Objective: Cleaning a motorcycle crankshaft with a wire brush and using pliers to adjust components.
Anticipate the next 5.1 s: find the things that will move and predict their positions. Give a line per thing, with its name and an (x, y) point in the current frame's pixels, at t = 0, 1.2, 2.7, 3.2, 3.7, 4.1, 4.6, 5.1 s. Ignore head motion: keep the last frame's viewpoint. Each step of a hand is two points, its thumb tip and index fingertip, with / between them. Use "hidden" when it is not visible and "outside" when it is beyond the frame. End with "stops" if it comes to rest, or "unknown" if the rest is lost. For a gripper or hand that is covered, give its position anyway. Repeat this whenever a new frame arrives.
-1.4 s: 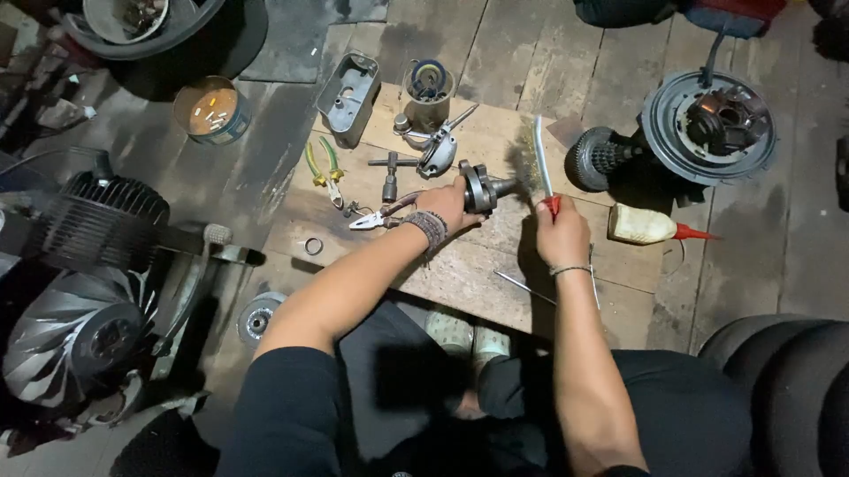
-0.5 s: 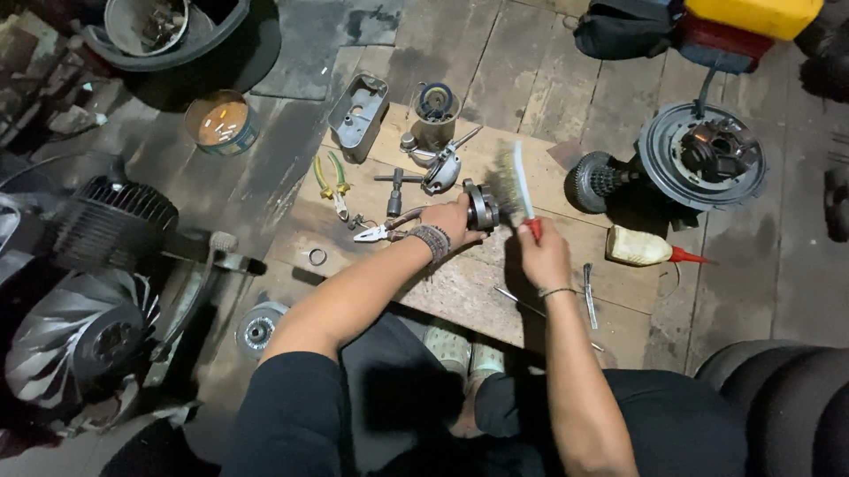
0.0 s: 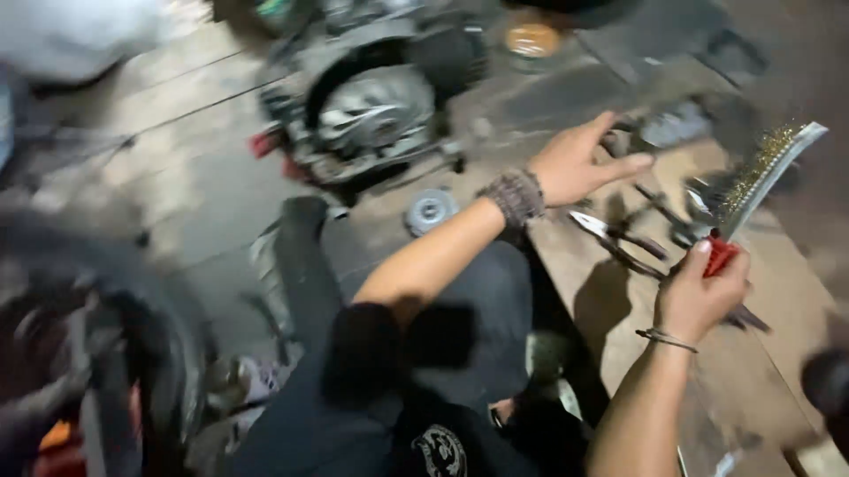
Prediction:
red-handled wire brush: (746, 208) (550, 106) (613, 137) outside (774, 312) (803, 325) (796, 323) (790, 317)
metal crankshaft: (723, 305) (723, 305) (723, 305) (723, 305) (702, 282) (707, 285) (709, 295) (703, 297)
left hand: (647, 163)/(628, 122) (482, 114)/(490, 115) (523, 129)/(521, 132) (753, 159)/(743, 154) (731, 296)/(705, 261) (733, 296)/(703, 248) (721, 322)/(697, 280) (704, 329)/(691, 275)
right hand: (706, 246)/(707, 255) (537, 158)/(538, 164) (588, 186)/(590, 182) outside/(832, 246) (742, 333)/(734, 336) (766, 344)/(771, 352) (764, 347)/(760, 352) (759, 344)/(753, 347)

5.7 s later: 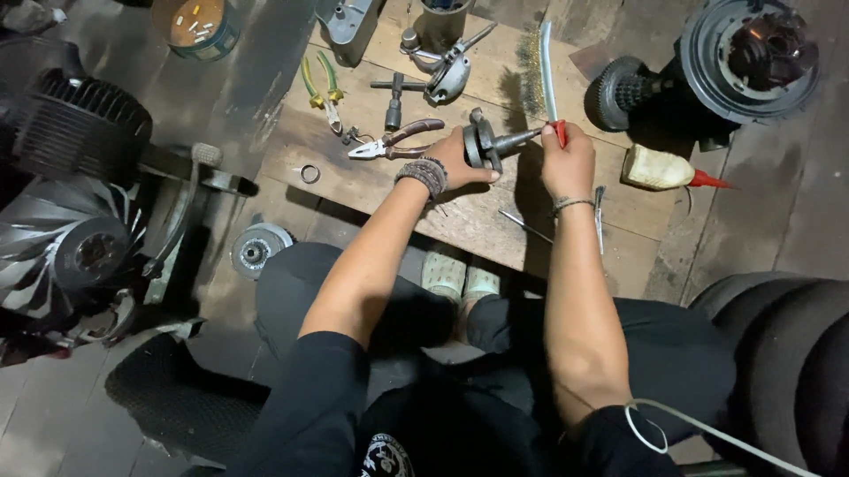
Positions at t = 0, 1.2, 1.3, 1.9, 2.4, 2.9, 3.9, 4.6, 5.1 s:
red-handled wire brush: (548, 91) (270, 125) (257, 134) (219, 164) (219, 164) (219, 167) (229, 158) (234, 155) (274, 133)
metal crankshaft: (482, 144) (487, 166) stops
left hand: (505, 175)/(461, 128) (89, 186)/(129, 177) (90, 188)/(121, 179) (68, 251)/(95, 244) (85, 238)/(114, 229) (87, 237)/(117, 225) (101, 226)/(127, 221) (115, 214)/(144, 205) (135, 226)/(166, 215)
right hand: (548, 131)/(549, 132) (304, 170)/(306, 180) (294, 179)/(296, 186) (258, 202)/(263, 209) (256, 204)/(257, 209) (255, 207)/(256, 211) (267, 197)/(268, 202) (275, 203)/(270, 201) (308, 188)/(303, 196)

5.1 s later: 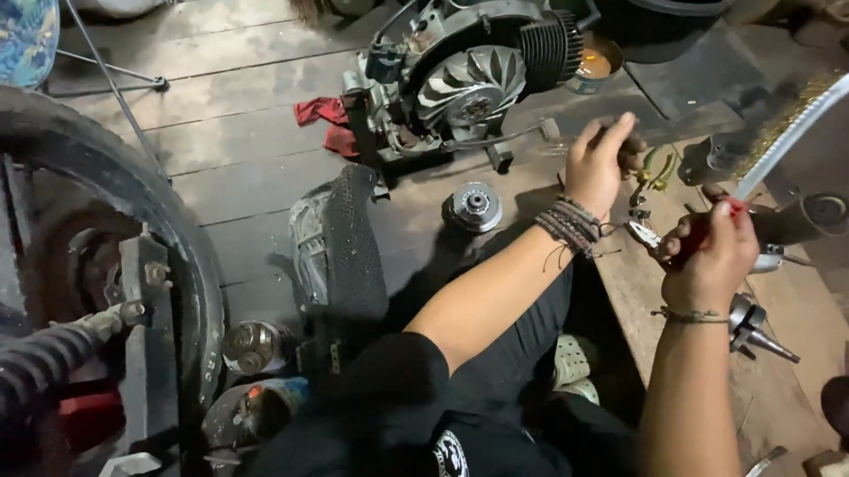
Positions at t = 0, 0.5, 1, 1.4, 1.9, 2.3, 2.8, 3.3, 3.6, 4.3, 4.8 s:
red-handled wire brush: (769, 159) (793, 148) outside outside outside outside outside outside (832, 349) (832, 341) (825, 338)
left hand: (627, 117)/(636, 129) (614, 112)/(632, 128) (627, 122)/(638, 130) (693, 130)/(695, 153) (750, 173)/(731, 182) (770, 287)/(739, 270) (744, 315)/(715, 289) (749, 329)/(719, 291) (736, 331)/(715, 301) (733, 328)/(714, 300) (733, 314)/(715, 299)
right hand: (721, 202)/(712, 202) (750, 170)/(723, 169) outside/(824, 202) outside/(840, 238) (842, 284)/(823, 276) outside/(842, 337) (829, 365)/(804, 363) outside (821, 372)/(816, 385) (821, 363)/(820, 373) (812, 363)/(815, 373)

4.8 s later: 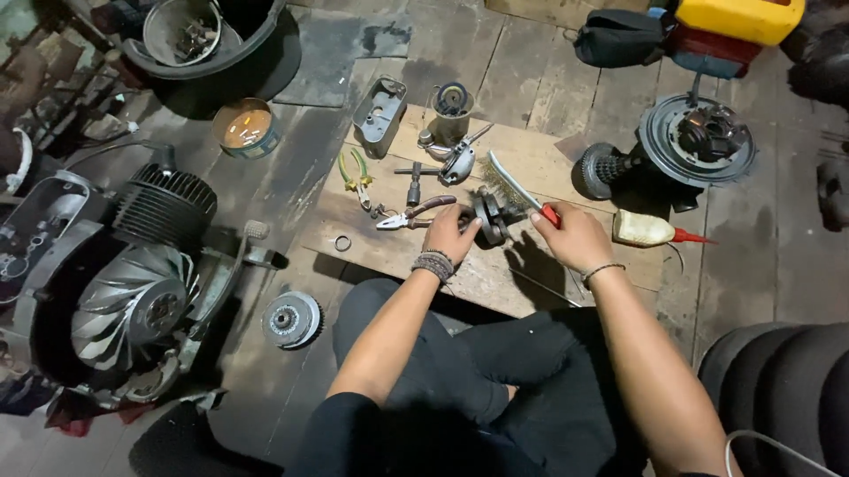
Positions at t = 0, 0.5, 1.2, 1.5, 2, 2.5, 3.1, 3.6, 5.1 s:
red-handled wire brush: (521, 191) (524, 184) (524, 178) (527, 177) (524, 180) (527, 183) (541, 177) stops
right hand: (530, 217)/(544, 211) (534, 214)/(547, 204) (538, 211)/(549, 197) (538, 211)/(551, 197) (540, 213)/(553, 197) (540, 214)/(552, 199) (549, 208)/(565, 194) stops

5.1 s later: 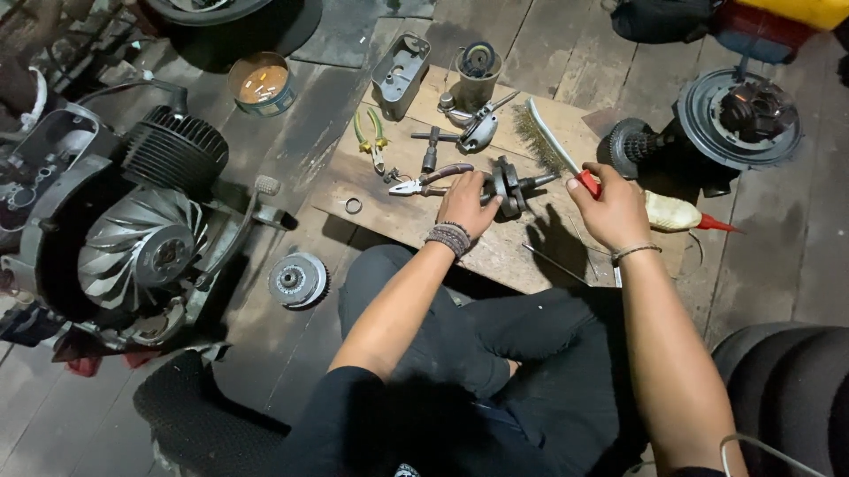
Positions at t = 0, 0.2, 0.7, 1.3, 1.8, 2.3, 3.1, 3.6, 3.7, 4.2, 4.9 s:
red-handled wire brush: (560, 151) (561, 151) (558, 153) (557, 152) (559, 155) (467, 135) (356, 184) (361, 185) (361, 185) (364, 184) (308, 186)
metal crankshaft: (507, 188) (508, 188) (509, 187) (510, 188) (512, 189) (528, 186) stops
left hand: (498, 197)/(485, 186) (499, 199)/(486, 187) (500, 198)/(485, 189) (501, 199)/(485, 192) (499, 196)/(485, 189) (329, 170)/(346, 170) (271, 224)/(283, 220) (280, 219)/(292, 217) (279, 219)/(292, 217) (279, 221)/(289, 219) (240, 286)/(253, 285)
right hand: (568, 182)/(584, 168) (567, 182)/(585, 169) (567, 185)/(584, 171) (567, 183)/(584, 169) (568, 185)/(583, 171) (485, 162)/(482, 155) (379, 208)/(370, 217) (382, 206)/(383, 220) (383, 206)/(381, 220) (383, 205)/(383, 218) (335, 207)/(328, 221)

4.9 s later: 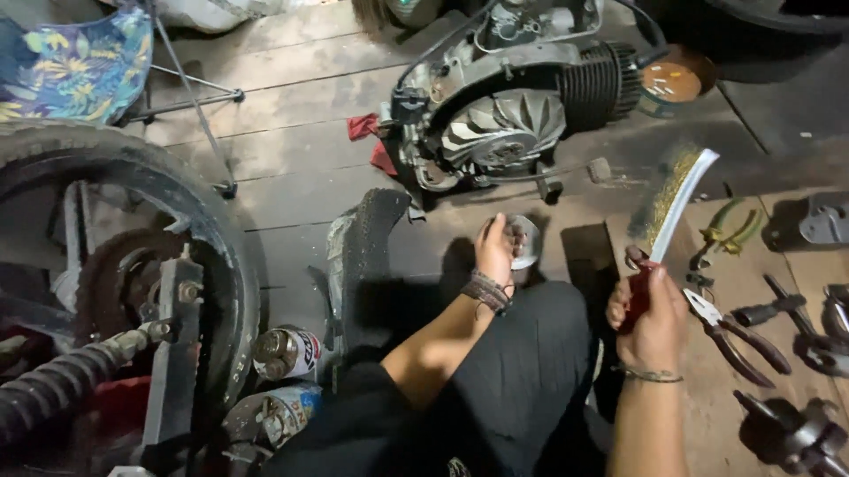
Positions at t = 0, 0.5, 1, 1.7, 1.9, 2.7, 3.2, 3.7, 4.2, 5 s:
red-handled wire brush: (666, 228) (515, 220) (498, 226) (487, 222) (485, 222) (484, 221) (483, 220) (482, 222) (483, 220) (497, 214)
left hand: (503, 213)/(510, 222) (426, 224)/(442, 231) (424, 228)/(441, 233) (428, 224)/(445, 236) (427, 227)/(442, 233) (429, 224)/(444, 230) (429, 230)/(444, 235) (427, 228)/(442, 233) (426, 227)/(441, 233) (434, 224)/(449, 230)
right hand: (662, 267)/(637, 265) (525, 256)/(508, 260) (509, 263)/(497, 271) (498, 260)/(492, 270) (497, 259)/(490, 271) (496, 258)/(488, 264) (494, 258)/(486, 265) (493, 257)/(487, 267) (491, 259)/(487, 259) (498, 255)/(495, 260)

